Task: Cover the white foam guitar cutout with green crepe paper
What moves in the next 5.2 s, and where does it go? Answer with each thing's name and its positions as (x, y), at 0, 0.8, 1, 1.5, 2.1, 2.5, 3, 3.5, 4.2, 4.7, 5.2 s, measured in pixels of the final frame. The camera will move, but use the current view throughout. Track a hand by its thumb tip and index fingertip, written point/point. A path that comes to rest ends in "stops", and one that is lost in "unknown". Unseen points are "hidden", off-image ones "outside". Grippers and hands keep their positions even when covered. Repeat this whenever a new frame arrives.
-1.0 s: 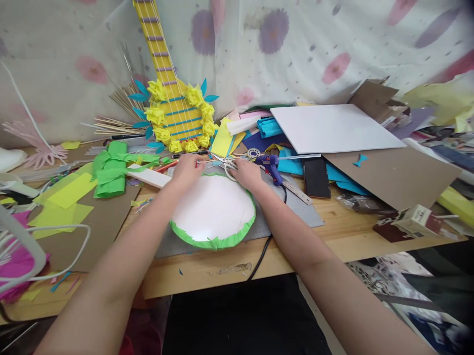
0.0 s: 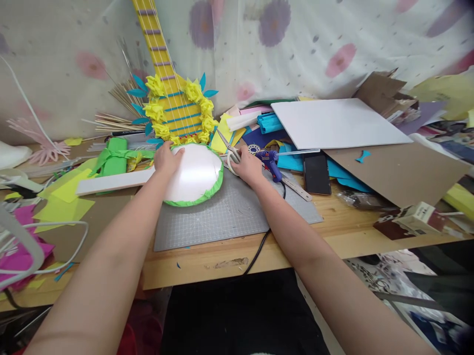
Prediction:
white foam guitar cutout with green edge: (185, 175) (179, 176) (179, 176) (179, 176) (179, 176) (180, 174) (179, 176) (169, 152) (187, 153) (182, 162) (181, 162)
white-handled scissors: (230, 153) (243, 189) (239, 190) (229, 191) (234, 180) (237, 168) (233, 171) (227, 172) (232, 176) stops
purple hot glue gun: (270, 161) (270, 161) (270, 161) (270, 161) (270, 161) (270, 161) (270, 161) (270, 161) (268, 158) (264, 165) (254, 166)
left hand: (182, 149)/(174, 143) (210, 187)/(208, 189) (210, 188)/(207, 190) (206, 185)/(207, 187) (186, 161)/(186, 162) (147, 163)/(136, 165) (159, 199)/(163, 169) (162, 178)/(135, 148) (184, 177)/(163, 159) (181, 183)/(162, 163) (197, 183)/(200, 170)
right hand: (228, 159)/(236, 155) (243, 194)/(247, 182) (242, 195)/(242, 181) (236, 192)/(238, 183) (235, 185)/(242, 178) (237, 175)/(242, 167) (234, 175)/(240, 169) (225, 169)/(228, 164) (263, 166)/(267, 167) (259, 169)/(262, 170) (248, 168)/(244, 168)

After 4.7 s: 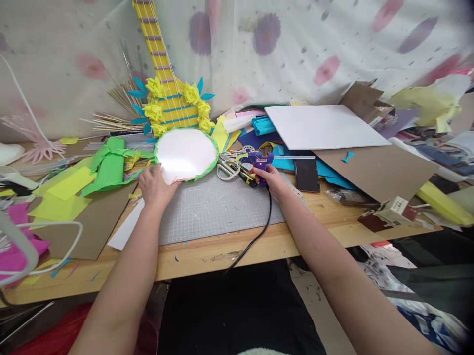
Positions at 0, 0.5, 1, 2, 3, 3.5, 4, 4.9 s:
white foam guitar cutout with green edge: (182, 158) (180, 158) (188, 165) (184, 167) (179, 167) (179, 167) (180, 167) (187, 167)
purple hot glue gun: (258, 162) (249, 163) (252, 159) (259, 152) (206, 157) (207, 157) (210, 146) (236, 159)
left hand: (179, 180)/(160, 161) (195, 181)/(198, 168) (200, 184)/(201, 175) (197, 185)/(196, 176) (177, 182)/(182, 168) (179, 182)/(183, 169) (197, 183)/(184, 163) (188, 179)/(182, 161)
right hand: (254, 167)/(256, 168) (243, 166)/(240, 166) unknown

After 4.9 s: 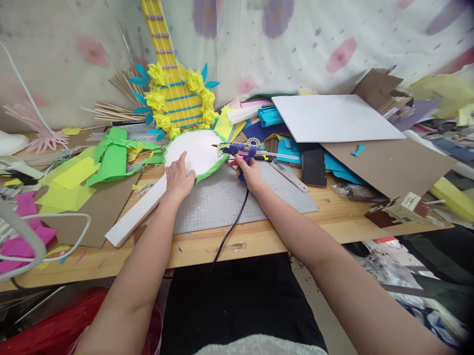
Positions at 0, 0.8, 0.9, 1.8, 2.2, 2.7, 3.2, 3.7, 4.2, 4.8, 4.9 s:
purple hot glue gun: (241, 151) (233, 148) (227, 147) (211, 146) (212, 145) (217, 142) (223, 139) (229, 137) (267, 153) (264, 155) (263, 154)
left hand: (191, 171)/(185, 153) (186, 163)/(184, 173) (189, 166)/(187, 172) (204, 176)/(195, 165) (204, 176)/(194, 165) (203, 175)/(195, 164) (205, 172)/(195, 163) (206, 171)/(196, 164) (205, 173)/(199, 165) (198, 168)/(197, 162) (192, 163)/(193, 162)
right hand: (235, 152)/(235, 160) (228, 150)/(233, 157) (223, 150)/(231, 155) (206, 153)/(221, 154) (208, 154)/(222, 151) (214, 152)/(227, 148) (218, 149)/(233, 147) (227, 150)/(237, 144) (259, 152)/(261, 160) (258, 158)/(260, 165) (258, 158)/(261, 164)

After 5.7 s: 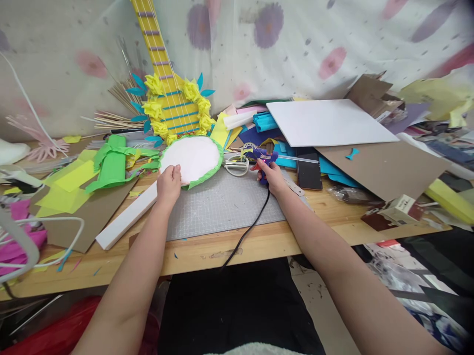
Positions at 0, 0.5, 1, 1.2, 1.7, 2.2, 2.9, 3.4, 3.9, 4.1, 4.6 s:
white foam guitar cutout with green edge: (185, 164) (186, 164) (186, 162) (186, 163) (187, 160) (187, 160) (182, 169) (183, 167) (194, 163) stops
purple hot glue gun: (264, 158) (265, 158) (260, 159) (260, 158) (261, 159) (261, 159) (263, 158) (265, 158) (270, 157) (268, 158) (214, 161)
left hand: (178, 167)/(178, 177) (175, 167)/(172, 165) (215, 173)/(199, 155) (212, 171)/(199, 152) (211, 174)/(199, 154) (208, 174)/(200, 156) (147, 151)/(149, 167) (151, 190)/(150, 162) (159, 162)/(158, 138) (165, 159)/(161, 143) (186, 184)/(173, 159)
right hand: (257, 159)/(259, 164) (257, 159)/(259, 162) (255, 160)/(258, 163) (255, 160)/(258, 163) (256, 160)/(258, 164) (255, 160)/(257, 164) (256, 159)/(258, 163) (259, 159)/(260, 163) (264, 157)/(263, 163) (262, 159)/(261, 163) (209, 165)/(221, 169)

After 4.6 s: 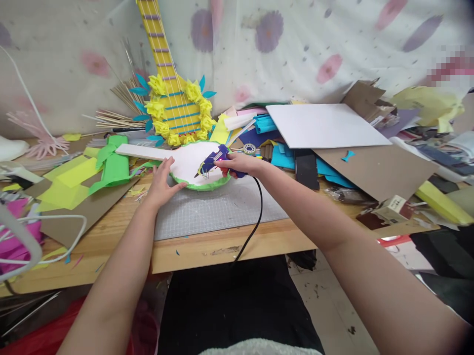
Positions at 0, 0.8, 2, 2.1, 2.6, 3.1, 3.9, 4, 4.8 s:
purple hot glue gun: (216, 160) (206, 161) (232, 156) (244, 156) (250, 154) (247, 157) stops
right hand: (211, 164)/(223, 168) (200, 171)/(213, 168) (231, 160)/(235, 165) (242, 160)/(241, 166) (240, 164)/(240, 159) (238, 166)/(238, 162) stops

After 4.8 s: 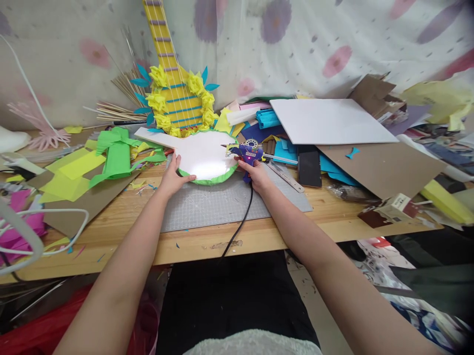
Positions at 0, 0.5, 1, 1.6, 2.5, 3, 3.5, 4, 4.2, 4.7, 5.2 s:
purple hot glue gun: (249, 153) (248, 152) (248, 153) (245, 148) (222, 153) (222, 153) (214, 153) (210, 154) (221, 145) (261, 149) (253, 152)
left hand: (195, 177)/(174, 151) (191, 167)/(175, 150) (198, 178)/(175, 150) (170, 159)/(172, 166) (173, 164)/(171, 169) (164, 160)/(167, 171) (168, 164)/(171, 166) (171, 162)/(168, 169) (173, 164)/(169, 165) (201, 178)/(185, 155) (204, 179)/(174, 150)
right hand: (237, 161)/(238, 157) (238, 161)/(239, 157) (238, 161)/(238, 157) (236, 159)/(239, 158) (218, 162)/(230, 161) (218, 163)/(231, 160) (212, 164)/(225, 161) (208, 163)/(220, 160) (218, 151)/(225, 156) (250, 150)/(250, 151) (244, 155)/(241, 156)

